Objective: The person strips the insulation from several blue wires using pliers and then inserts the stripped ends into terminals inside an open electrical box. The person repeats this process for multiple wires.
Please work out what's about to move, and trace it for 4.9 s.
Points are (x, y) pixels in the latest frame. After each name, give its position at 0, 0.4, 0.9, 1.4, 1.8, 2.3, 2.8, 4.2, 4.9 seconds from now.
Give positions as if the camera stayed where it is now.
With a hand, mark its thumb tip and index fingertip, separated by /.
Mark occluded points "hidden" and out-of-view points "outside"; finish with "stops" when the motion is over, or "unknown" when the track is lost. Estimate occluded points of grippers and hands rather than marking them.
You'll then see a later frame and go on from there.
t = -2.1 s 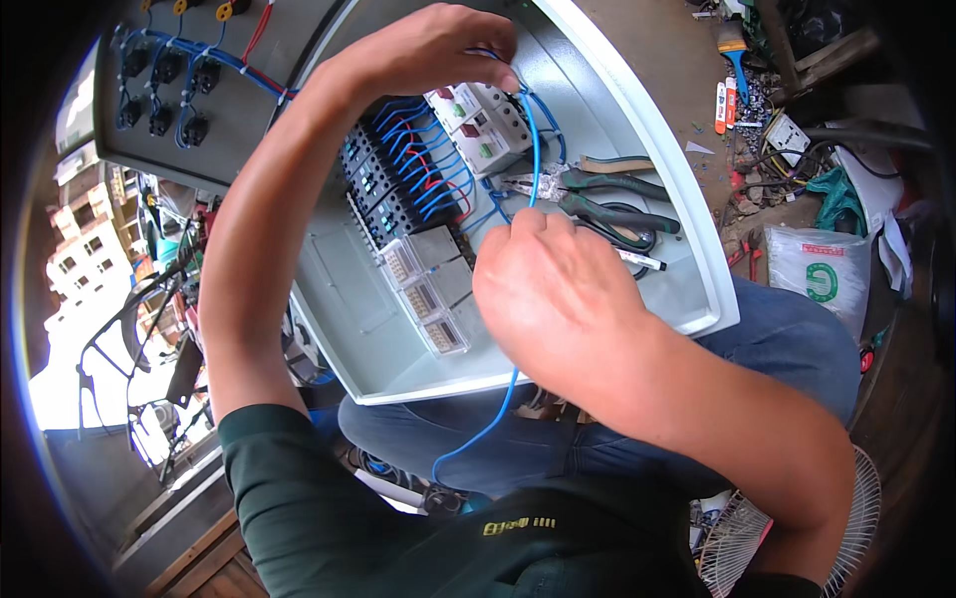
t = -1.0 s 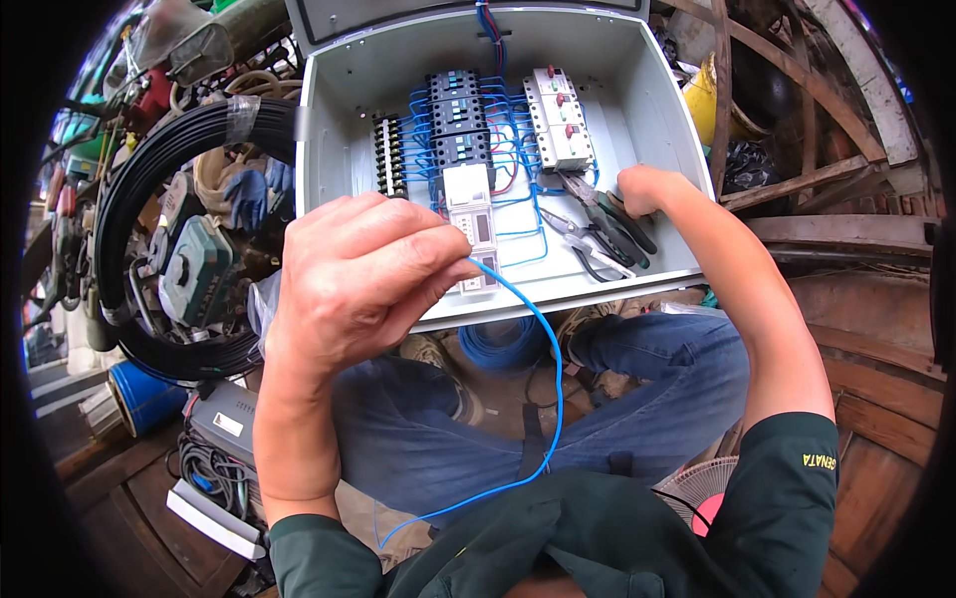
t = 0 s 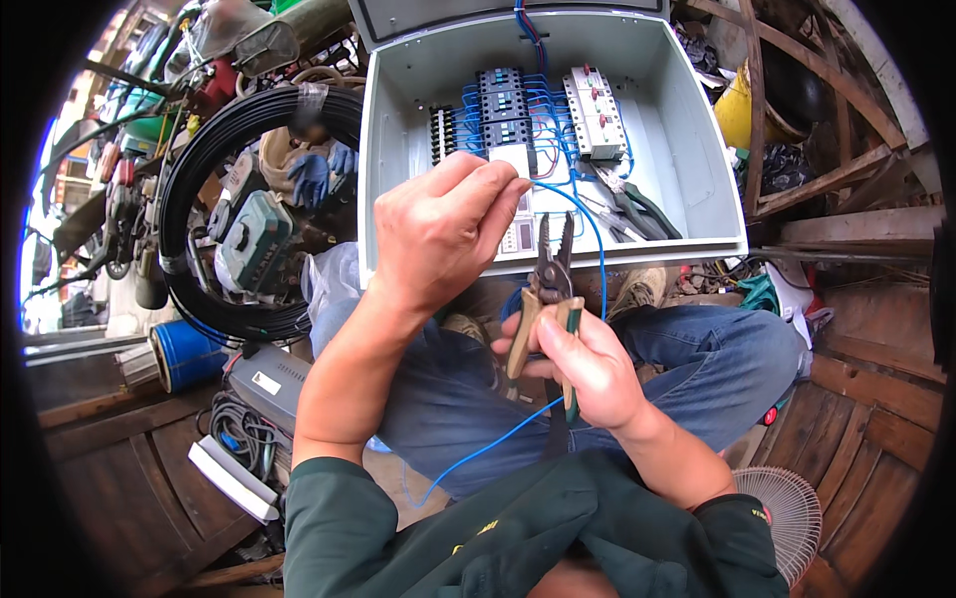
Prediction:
long blue wire: (603, 299) (569, 398) (566, 396) (546, 388) (533, 395) (555, 372) (539, 367) (558, 366) (523, 339)
wire stripper with tan and green handles: (551, 292) (539, 246) (530, 273) (529, 289) (532, 305) (642, 276) (629, 282) (600, 268) (615, 342)
short blue wire piece: hidden hidden hidden hidden (517, 238) (496, 252) (506, 189) (488, 211) (439, 182)
left hand: (524, 187)/(513, 182) (527, 204)/(520, 195) (494, 253)/(498, 240) (513, 252)/(493, 273) (501, 234)/(497, 253) (494, 189)/(511, 199) (510, 205)/(523, 200) (475, 187)/(492, 196) (421, 172)/(448, 177)
right hand: (542, 324)/(515, 326) (522, 274)/(502, 290) (513, 310)/(520, 269) (514, 343)/(501, 314) (512, 368)/(506, 341) (576, 296)/(591, 275) (562, 297)/(572, 274) (544, 305)/(552, 278) (542, 376)/(543, 319)

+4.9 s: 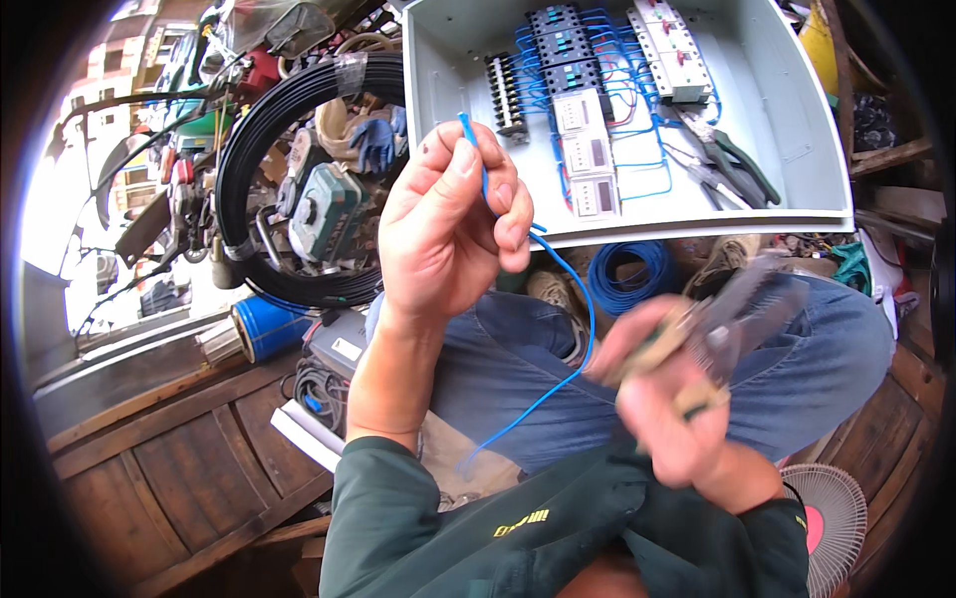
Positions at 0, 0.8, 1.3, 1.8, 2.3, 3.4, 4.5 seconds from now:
long blue wire: (589, 347) (491, 433) (495, 445) (493, 447) (501, 423) (573, 433) (566, 428)
wire stripper with tan and green handles: (702, 341) (471, 465) (473, 487) (475, 487) (494, 448) (626, 419) (642, 368)
short blue wire piece: (475, 152) (374, 437) (377, 486) (383, 484) (399, 440) (527, 364) (508, 371)
left hand: (451, 143)/(485, 145) (376, 452)/(392, 440) (382, 494)/(395, 491) (388, 496)/(400, 488) (403, 449)/(414, 443) (513, 361)/(525, 345) (481, 351)/(501, 344)
right hand: (612, 383)/(617, 313) (474, 516)/(446, 491) (481, 536)/(447, 513) (483, 530)/(463, 510) (490, 481)/(485, 468) (579, 417)/(580, 402) (581, 410)/(591, 377)

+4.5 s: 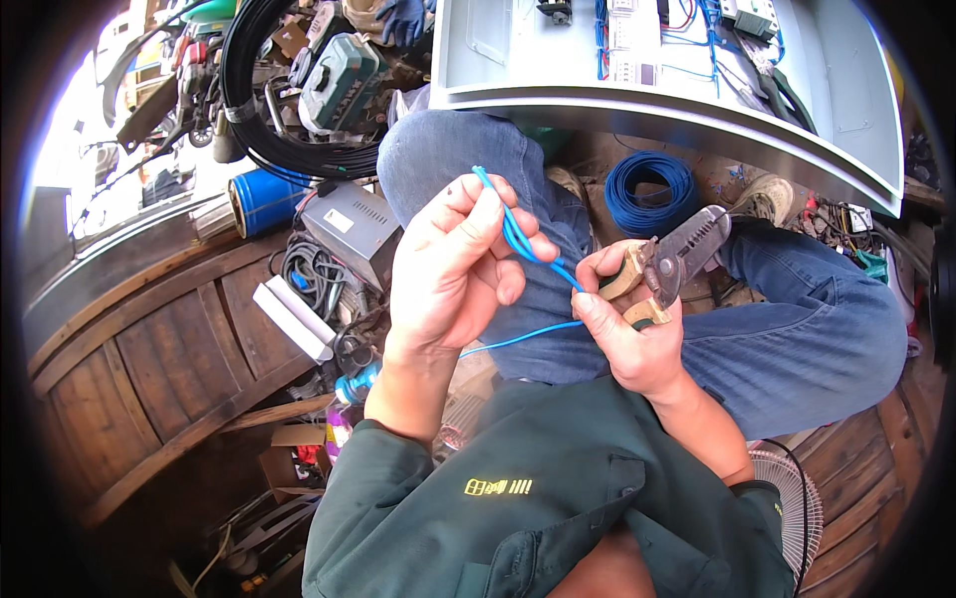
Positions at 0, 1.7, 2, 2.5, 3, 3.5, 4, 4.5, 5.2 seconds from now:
long blue wire: (559, 324) (505, 293) (512, 314) (630, 298) (536, 325) (723, 251) (649, 325) (677, 264) (678, 273)
wire stripper with tan and green handles: (662, 268) (492, 338) (585, 307) (555, 338) (556, 307) (650, 311) (681, 291) (757, 290) (736, 278)
short blue wire piece: (505, 227) (375, 263) (485, 229) (469, 156) (752, 45) (758, 77) (764, 140) (757, 136) (756, 140)
left hand: (477, 197)/(503, 194) (375, 281)/(393, 280) (400, 230)/(416, 220) (453, 149)/(467, 142) (749, 54)/(746, 64) (756, 18)/(734, 11) (767, 157)/(775, 143) (757, 151)/(764, 143) (756, 158)/(764, 144)
right hand: (582, 301)/(602, 262) (478, 385)/(466, 379) (537, 353)/(541, 343) (592, 352)/(583, 323) (583, 317)/(579, 288) (662, 303)/(685, 267) (663, 277)/(703, 242) (674, 259)/(737, 237) (669, 259)/(695, 239)

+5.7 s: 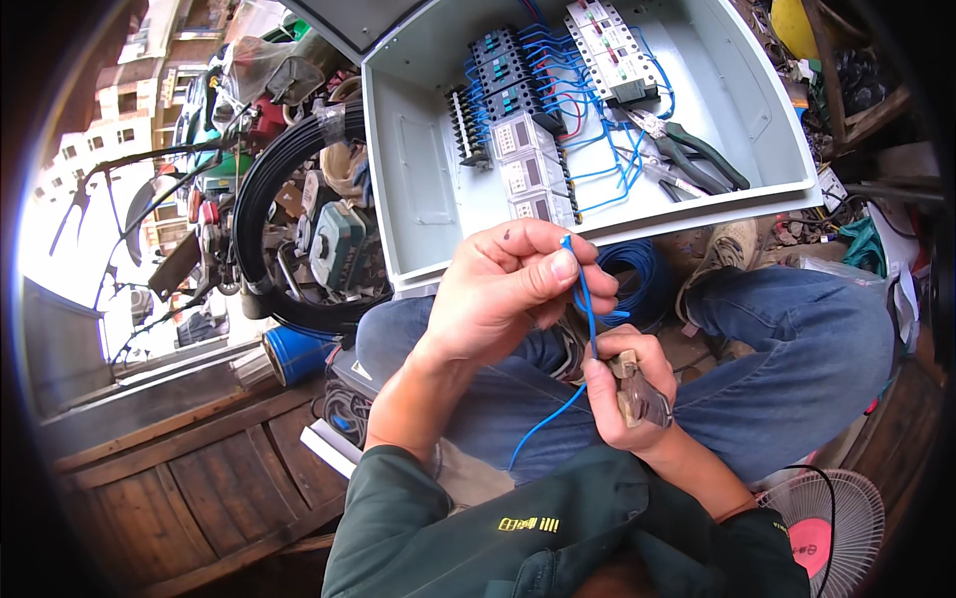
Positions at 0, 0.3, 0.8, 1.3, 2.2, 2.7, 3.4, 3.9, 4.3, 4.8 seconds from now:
long blue wire: (580, 392) (577, 391) (592, 387) (566, 383) (495, 409) (501, 412) (474, 449) (482, 431) (538, 404) (553, 421)
wire stripper with tan and green handles: (636, 392) (614, 401) (670, 343) (627, 341) (489, 452) (492, 448) (513, 407) (527, 411) (622, 361) (621, 358)
short blue wire piece: (574, 277) (559, 305) (588, 337) (552, 341) (415, 406) (417, 411) (397, 314) (600, 104) (563, 322) (579, 329)
left hand: (560, 258)/(581, 248) (549, 257)/(567, 267) (543, 254)/(561, 272) (514, 282)/(531, 294) (409, 417)/(421, 413) (407, 418)/(425, 418) (380, 320)/(408, 313) (606, 86)/(586, 78) (559, 339)/(565, 324) (576, 342)/(588, 327)
right hand: (589, 364)/(600, 345) (590, 363)/(598, 345) (605, 359)/(617, 336) (576, 362)/(584, 337) (493, 491)/(463, 478) (497, 486)/(484, 490) (493, 430)/(497, 418) (521, 414)/(513, 393) (566, 389)/(558, 366) (572, 406)/(567, 387)

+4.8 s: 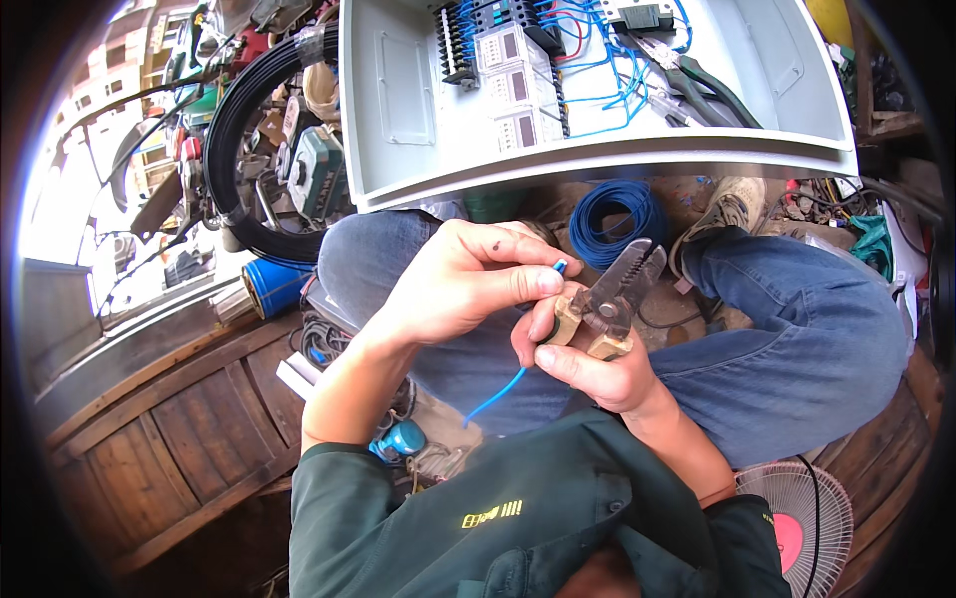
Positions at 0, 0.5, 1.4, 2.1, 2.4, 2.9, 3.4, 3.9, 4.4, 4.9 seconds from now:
long blue wire: (518, 375) (525, 346) (525, 341) (513, 344) (495, 352) (501, 348) (466, 346) (471, 356) (476, 351) (484, 331)
wire stripper with tan and green handles: (606, 308) (590, 316) (596, 319) (580, 325) (577, 320) (580, 318) (469, 425) (472, 402) (474, 396) (492, 366)
short blue wire piece: (559, 268) (546, 270) (541, 277) (493, 292) (460, 311) (438, 262) (397, 290) (406, 310) (413, 311) (445, 295)
left hand: (553, 282)/(570, 266) (545, 288)/(561, 264) (539, 294)/(553, 267) (482, 253)/(496, 251) (459, 273)/(471, 280) (425, 267)/(445, 270) (388, 301)/(405, 299) (400, 322)/(413, 319) (407, 322)/(419, 320) (446, 301)/(452, 298)
right hand: (543, 358)/(539, 335) (532, 336)/(514, 318) (526, 355)/(527, 328) (514, 363)/(516, 347) (512, 361)/(523, 336) (525, 339)/(531, 320) (468, 484)/(432, 463) (461, 452)/(428, 442) (460, 446)/(435, 439) (476, 399)/(475, 408)

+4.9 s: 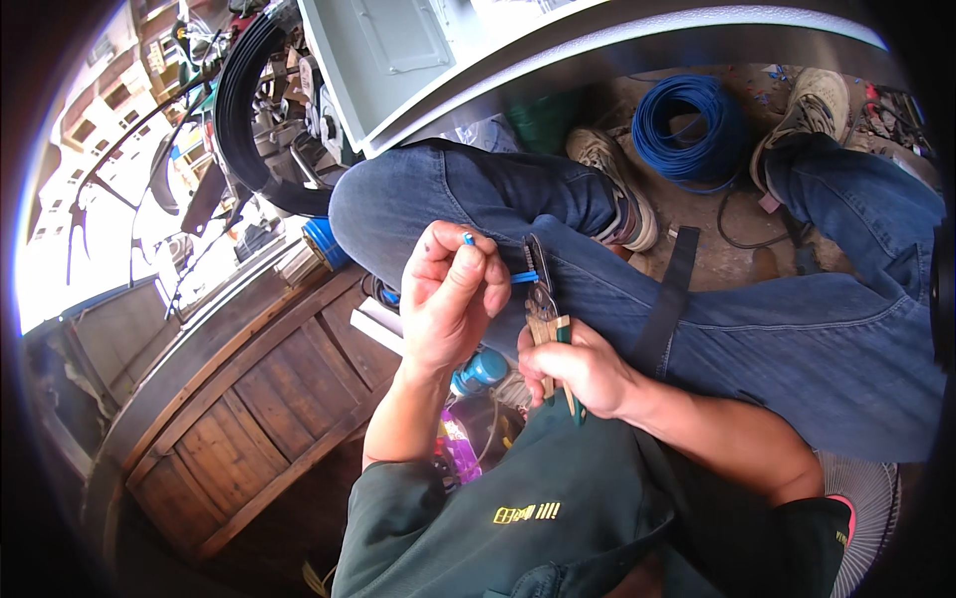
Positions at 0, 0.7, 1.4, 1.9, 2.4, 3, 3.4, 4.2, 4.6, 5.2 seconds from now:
long blue wire: (523, 280) (573, 284) (625, 291) (567, 382) (562, 381) (567, 320) (546, 323) (554, 314) (549, 320) (527, 306)
wire stripper with tan and green handles: (545, 314) (534, 315) (689, 379) (677, 352) (667, 345) (691, 296) (664, 324) (671, 302) (660, 304) (564, 407)
short blue wire piece: (469, 241) (198, 114) (515, 186) (618, 237) (612, 238) (493, 269) (493, 262) (472, 283) (466, 292) (446, 268)
left hand: (471, 249)/(479, 243) (221, 122)/(241, 73) (523, 215)/(543, 166) (582, 234)/(592, 191) (582, 232)/(593, 196) (447, 193)/(471, 200) (464, 197)/(489, 200) (452, 232)/(467, 230) (440, 225)/(462, 250) (398, 200)/(420, 220)
right hand: (526, 355)/(528, 364) (529, 341)/(541, 316) (588, 370)/(591, 363) (576, 368)/(578, 355) (575, 361)/(572, 349) (583, 336)/(605, 302) (569, 336)/(591, 312) (575, 319)/(600, 291) (571, 321)/(596, 295) (533, 482)/(509, 467)

